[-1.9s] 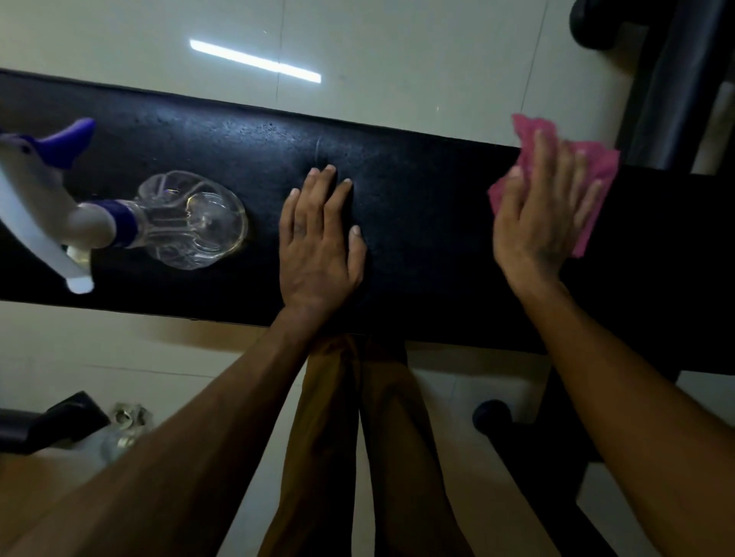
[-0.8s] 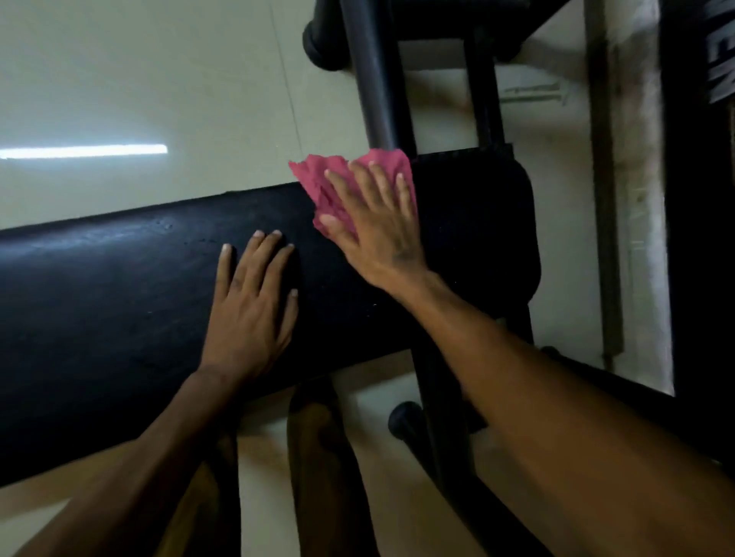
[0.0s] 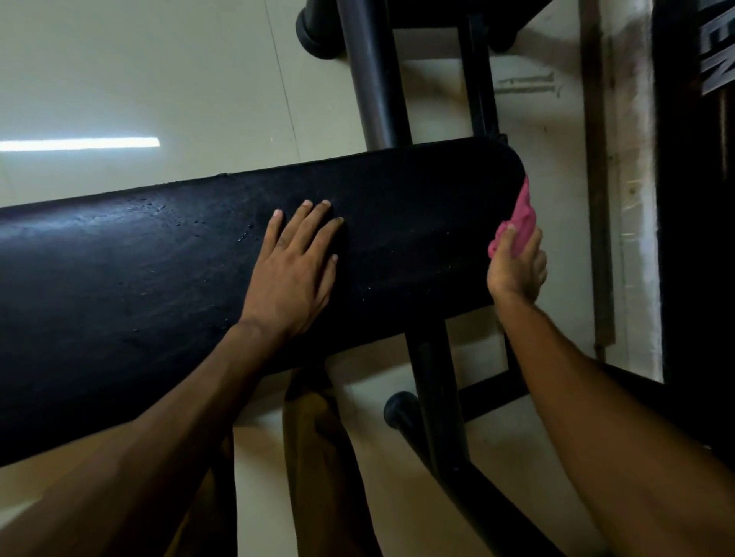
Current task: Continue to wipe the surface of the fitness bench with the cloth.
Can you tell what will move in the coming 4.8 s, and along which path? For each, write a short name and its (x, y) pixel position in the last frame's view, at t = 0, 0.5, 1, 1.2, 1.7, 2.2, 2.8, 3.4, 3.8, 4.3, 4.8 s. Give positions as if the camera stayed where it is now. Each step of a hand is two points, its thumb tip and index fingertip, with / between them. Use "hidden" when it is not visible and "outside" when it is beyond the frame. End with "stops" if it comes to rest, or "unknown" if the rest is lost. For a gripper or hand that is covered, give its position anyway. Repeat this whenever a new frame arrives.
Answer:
pink cleaning cloth: (517, 224) (451, 280) (404, 283) (438, 266) (417, 252) (435, 278) (424, 288) (416, 226) (272, 274) (249, 228) (242, 223)
left hand: (335, 254)/(333, 217) (330, 258)/(330, 221) (318, 264)/(328, 221) (314, 267)/(328, 221) (303, 268)/(298, 218) (208, 314)/(181, 259) (207, 312)/(182, 260) (198, 311)/(185, 257) (194, 305)/(178, 259) (291, 236)/(254, 192) (295, 232)/(285, 188)
right hand: (515, 226)/(542, 227) (428, 276)/(466, 278) (360, 299)/(398, 280) (415, 279)/(442, 250) (406, 288)/(417, 247) (420, 310)/(446, 274) (392, 299)/(424, 279) (394, 248)/(420, 219) (290, 298)/(286, 252) (388, 224)/(397, 181) (388, 229)/(398, 186)

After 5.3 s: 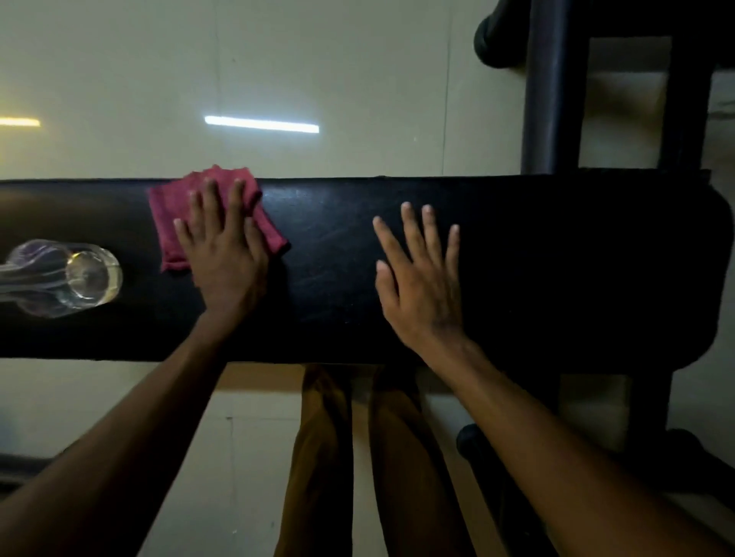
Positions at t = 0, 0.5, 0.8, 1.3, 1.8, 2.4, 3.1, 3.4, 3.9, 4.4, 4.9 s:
pink cleaning cloth: (214, 218) (158, 238) (230, 285) (299, 289) (337, 296) (360, 297) (214, 318) (254, 323) (228, 320) (242, 307) (277, 272)
left hand: (250, 221)/(233, 183) (183, 228)/(151, 200) (271, 291)/(248, 257) (335, 307)/(331, 266) (379, 315)/(374, 272) (378, 323)/(383, 285) (222, 313)/(181, 319) (280, 327)/(238, 314) (244, 325)/(206, 309) (264, 314)/(232, 283) (300, 278)/(282, 240)
right hand: (384, 260)/(383, 216) (377, 251)/(381, 205) (380, 252)/(383, 205) (382, 251)/(384, 205) (424, 257)/(433, 213) (464, 271)/(477, 228) (373, 300)/(379, 255) stops

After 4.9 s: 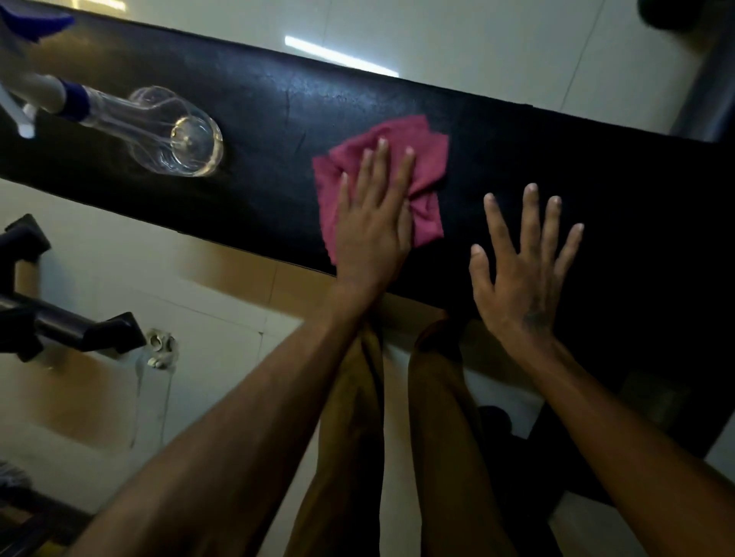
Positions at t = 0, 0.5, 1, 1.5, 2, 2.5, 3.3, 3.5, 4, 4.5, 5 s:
pink cleaning cloth: (381, 186) (396, 146) (439, 102) (575, 137) (587, 157) outside (703, 324) (567, 270) (551, 214) (399, 144) (355, 158)
left hand: (403, 199)/(396, 153) (413, 163)/(418, 112) (471, 93)/(469, 86) (596, 152)/(620, 118) (456, 176)/(466, 120) (543, 221)/(554, 163) (548, 223)/(557, 171) (505, 208)/(504, 155) (338, 223)/(327, 175) (289, 221)/(278, 171) (289, 225)/(281, 175)
right hand: (479, 245)/(499, 195) (483, 247)/(501, 196) (535, 251)/(562, 202) (648, 227)/(705, 194) (567, 155)/(595, 114) outside (642, 313)/(691, 292) (539, 294)/(558, 253) (506, 215)/(544, 186) (377, 168)/(386, 123) (326, 191)/(336, 145)

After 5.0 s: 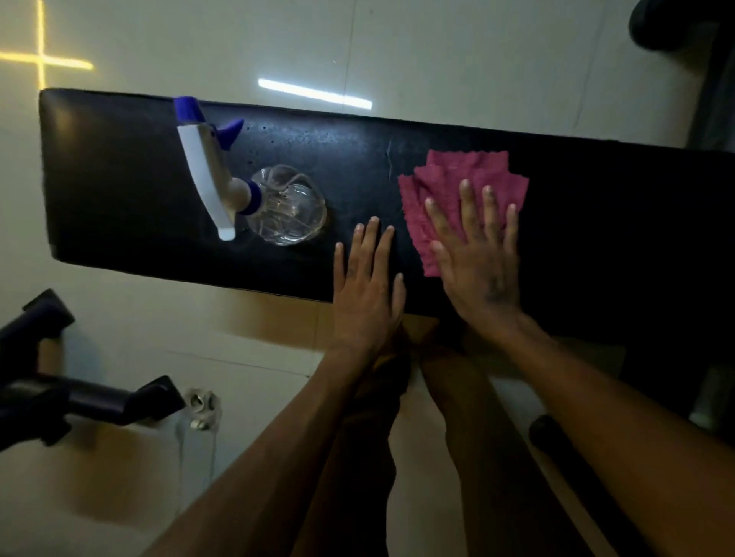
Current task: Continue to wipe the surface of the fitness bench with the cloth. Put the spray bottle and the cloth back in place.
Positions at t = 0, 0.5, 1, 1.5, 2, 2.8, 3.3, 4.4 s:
pink cleaning cloth: (462, 207) (444, 219) (369, 239) (419, 216) (395, 194) (384, 204) (384, 212) hidden
clear spray bottle with white and blue trigger: (260, 200) (260, 200) (260, 200) (260, 200) (260, 200) (260, 200) (287, 190) hidden
left hand: (396, 276)/(383, 229) (325, 311)/(326, 265) (243, 301)/(241, 259) (229, 257)/(214, 212) (254, 205)/(235, 156) (257, 189)/(260, 144) (278, 241)/(258, 171) unknown
right hand: (436, 240)/(438, 195) (414, 240)/(434, 201) (346, 262)/(352, 222) (392, 233)/(416, 198) (370, 219)/(382, 178) (351, 232)/(367, 194) (377, 213)/(412, 222) unknown

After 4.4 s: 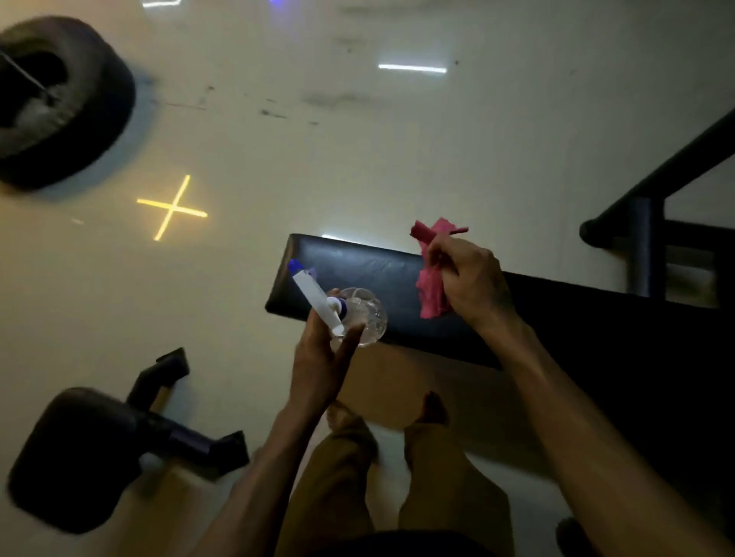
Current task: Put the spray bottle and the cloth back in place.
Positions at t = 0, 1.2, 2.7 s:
pink cleaning cloth: (434, 264) outside (56, 448)
clear spray bottle with white and blue trigger: (347, 310) outside (19, 501)
left hand: (360, 326)/(344, 300) outside (35, 503)/(14, 506)
right hand: (440, 257)/(431, 260) outside (63, 452)/(72, 442)

